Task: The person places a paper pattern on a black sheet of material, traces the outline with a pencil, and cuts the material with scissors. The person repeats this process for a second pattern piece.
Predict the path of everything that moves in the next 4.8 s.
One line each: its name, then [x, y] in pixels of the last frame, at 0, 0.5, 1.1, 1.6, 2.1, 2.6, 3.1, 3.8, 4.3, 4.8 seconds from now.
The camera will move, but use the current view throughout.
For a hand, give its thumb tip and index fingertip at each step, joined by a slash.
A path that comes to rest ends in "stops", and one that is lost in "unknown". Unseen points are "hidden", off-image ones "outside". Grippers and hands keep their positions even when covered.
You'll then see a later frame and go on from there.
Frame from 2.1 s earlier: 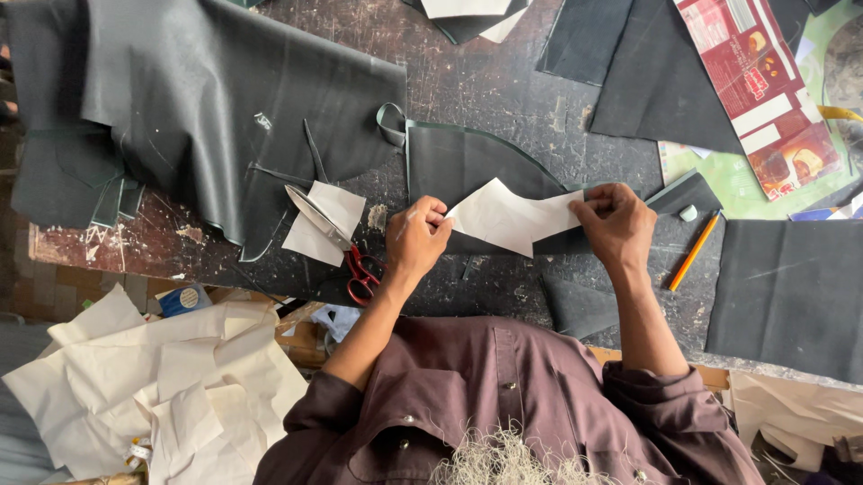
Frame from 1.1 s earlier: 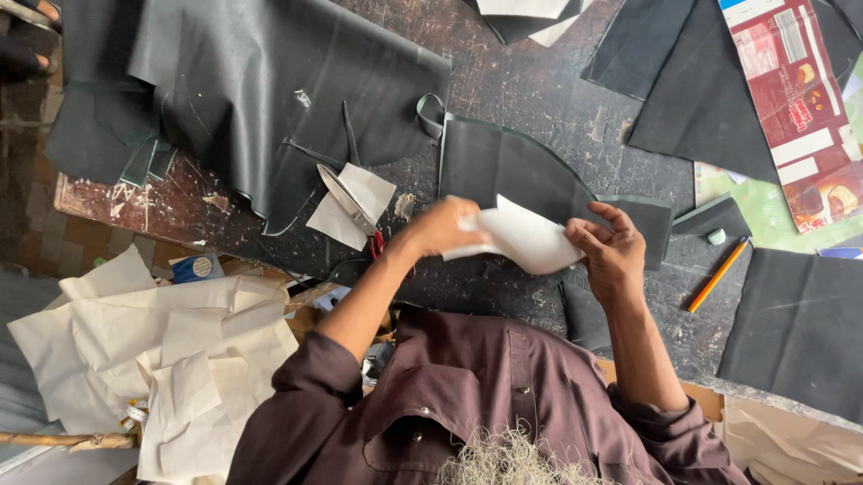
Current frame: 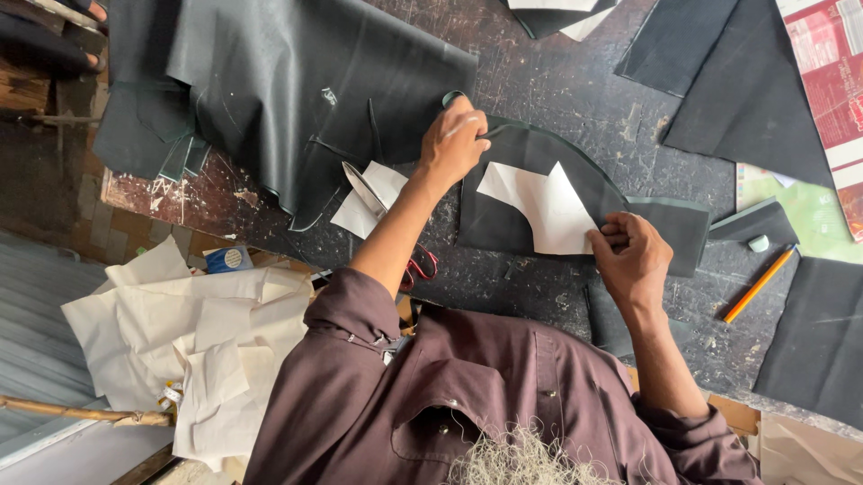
curved white paper pattern: [545, 203] [559, 182] [576, 185] stops
black leather piece with curved edge: [560, 197] [557, 197] [580, 212] [579, 214] [581, 213] [582, 213] [580, 210] [577, 204] stops
left hand: [490, 143]/[479, 131] [489, 132]/[483, 114] [505, 149]/[496, 111] [504, 151]/[487, 111] [498, 149]/[482, 118] [499, 150]/[483, 120] [501, 149]/[485, 119] [499, 142]/[479, 111] [501, 134]/[472, 109] [502, 146]/[481, 104]
right hand: [594, 233]/[610, 220] [606, 216]/[621, 210] [640, 224]/[663, 208] [690, 250]/[710, 244] [701, 244]/[721, 238] [677, 232]/[695, 215] [680, 229]/[714, 205] [691, 216]/[732, 211] stops

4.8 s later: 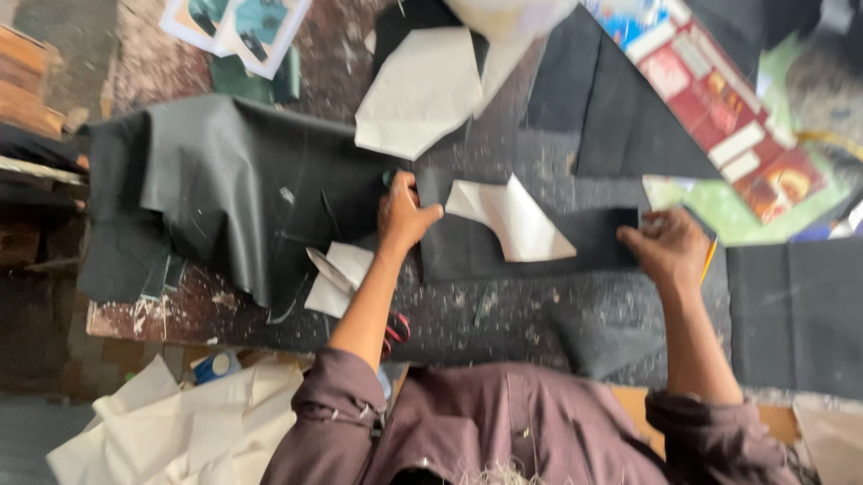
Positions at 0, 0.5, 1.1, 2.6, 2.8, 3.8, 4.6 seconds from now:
plastic bag of food: [510, 13] [510, 13] outside outside outside outside outside
left hand: [439, 207]/[412, 176] [480, 139]/[474, 133] [553, 4]/[552, 7] [532, 48]/[511, 45] [501, 6]/[492, 15] [464, 26]/outside [474, 65]/[446, 37]
right hand: [621, 230]/[650, 215] [650, 85]/[656, 84] outside [549, 26]/[544, 25] [538, 15]/[521, 11] outside outside

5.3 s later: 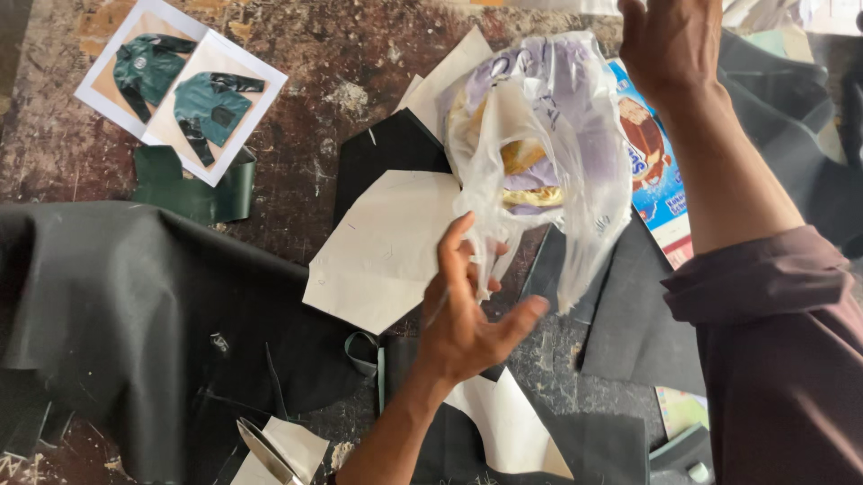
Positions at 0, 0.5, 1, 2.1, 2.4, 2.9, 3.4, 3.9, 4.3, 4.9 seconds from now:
plastic bag of food: [534, 145] [563, 157] hidden outside outside hidden hidden hidden hidden hidden
left hand: [537, 303]/[465, 215] [614, 169]/[568, 88] unknown

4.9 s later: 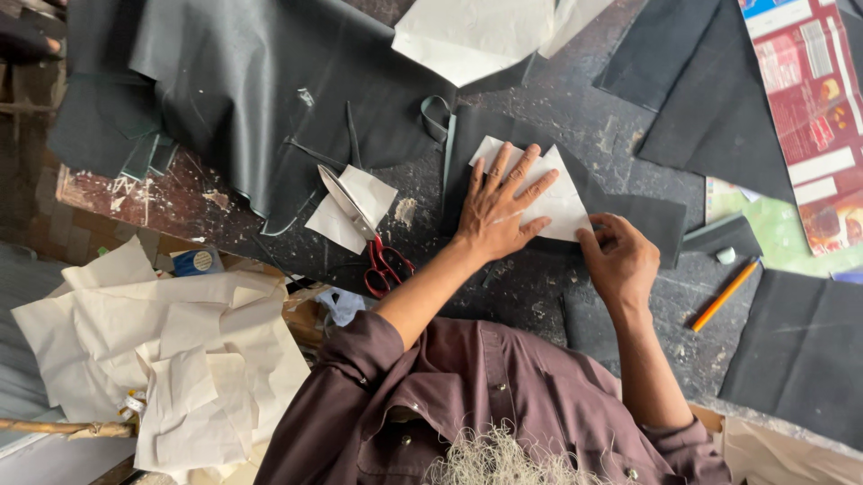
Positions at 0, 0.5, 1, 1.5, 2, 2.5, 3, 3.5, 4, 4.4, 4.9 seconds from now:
small pale tailor's chalk: [725, 255] [725, 255] [725, 255] [725, 255] [725, 255] [643, 213] [559, 170] [556, 146] [594, 160] hidden hidden
long printed cardboard strip: [801, 74] [801, 74] [801, 74] [801, 74] [801, 74] [801, 74] [801, 74] [801, 74] [801, 74] [801, 74] outside
left hand: [545, 219]/[554, 171] [536, 221]/[544, 177] [536, 234]/[540, 184] [532, 235]/[538, 182] [554, 241]/[552, 183] [558, 240]/[553, 183] [557, 241]/[548, 183] [556, 241]/[547, 183] [569, 239]/[547, 173] [569, 243]/[550, 170] [570, 239]/[557, 171]
right hand: [583, 232]/[595, 217] [579, 237]/[591, 222] [578, 243]/[588, 227] [579, 242]/[588, 228] [584, 245]/[588, 234] [721, 260]/[734, 257] [565, 173]/[561, 160] [558, 151]/[557, 139] [615, 164]/[608, 156] [807, 183]/outside outside

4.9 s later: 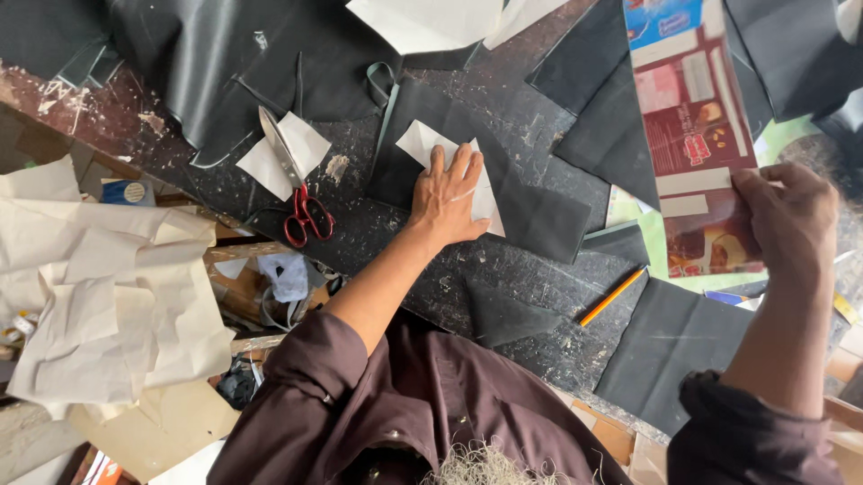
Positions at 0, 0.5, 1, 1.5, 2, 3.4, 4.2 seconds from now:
small pale tailor's chalk: hidden hidden hidden hidden hidden [493, 142] [508, 194]
long printed cardboard strip: [685, 101] [531, 177] [533, 186] [532, 186] [533, 187] [527, 173] [532, 169]
left hand: [482, 220]/[476, 151] [483, 216]/[471, 150] [493, 222]/[478, 163] [487, 221]/[481, 164] [486, 222]/[480, 164] [485, 226]/[482, 126] [487, 224]/[487, 118]
right hand: [741, 183]/[745, 191] [585, 271]/[594, 275] [586, 275]/[598, 278] [586, 277]/[599, 278] [586, 277]/[599, 280] [495, 143]/[503, 134] [510, 196]/[522, 195]

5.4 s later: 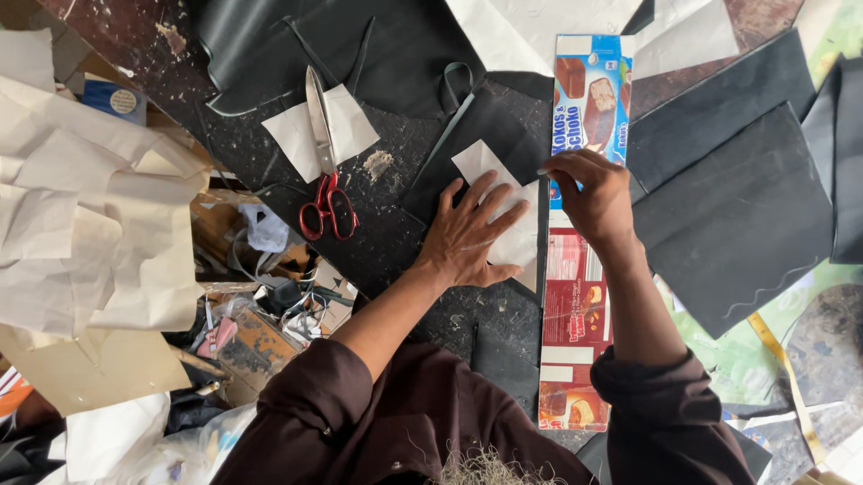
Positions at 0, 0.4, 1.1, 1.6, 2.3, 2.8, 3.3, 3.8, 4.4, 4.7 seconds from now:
small pale tailor's chalk: [542, 171] [532, 166] [551, 185] [554, 151] [530, 163] [556, 148] [525, 162] [533, 154] [518, 147] [492, 119]
right hand: [556, 171]/[548, 163] [542, 165]/[533, 161] [555, 187]/[564, 181] [556, 154]/[563, 148] [541, 162]/[531, 158] [567, 142]/[563, 142] [532, 163]/[532, 151] [539, 157]/[539, 147] [524, 147]/[525, 138] [499, 121]/[498, 109]

